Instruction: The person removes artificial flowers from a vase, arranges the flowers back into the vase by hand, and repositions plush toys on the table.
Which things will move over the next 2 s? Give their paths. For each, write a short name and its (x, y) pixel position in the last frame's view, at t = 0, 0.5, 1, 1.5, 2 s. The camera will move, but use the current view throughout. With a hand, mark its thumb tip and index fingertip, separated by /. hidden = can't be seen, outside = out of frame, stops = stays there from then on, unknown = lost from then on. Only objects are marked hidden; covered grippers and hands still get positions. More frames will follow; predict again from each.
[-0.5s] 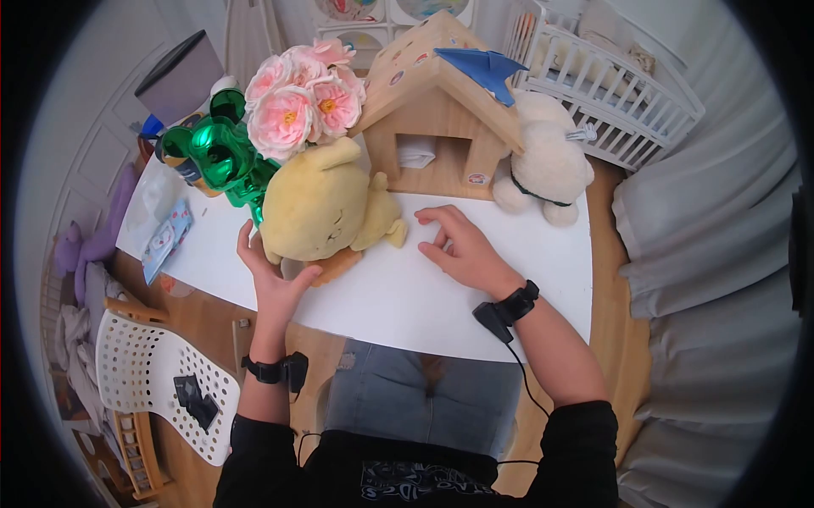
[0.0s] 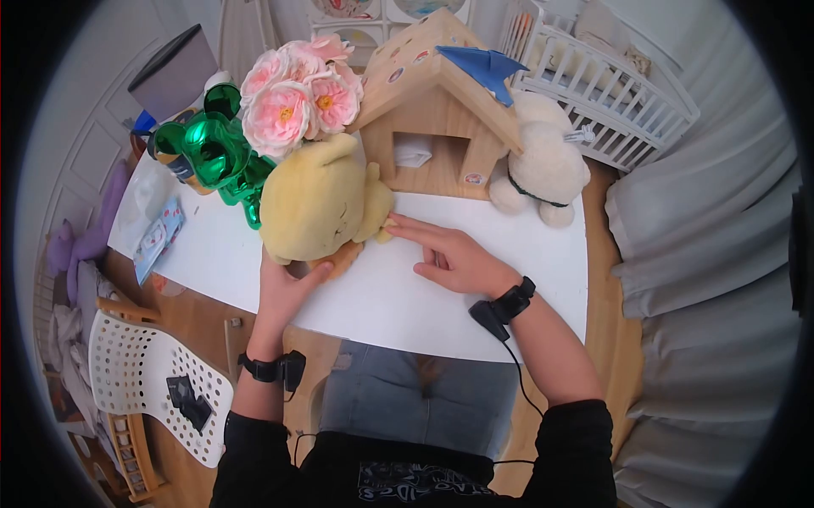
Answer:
left hand: (329, 267)/(299, 224) (319, 323)/(311, 320) (467, 340)/(461, 335) (461, 308)/(450, 305) (463, 286)/(451, 283)
right hand: (423, 269)/(391, 231) (428, 241)/(418, 227) (446, 245)/(444, 244) (546, 187)/(550, 215) (526, 180)/(554, 150)

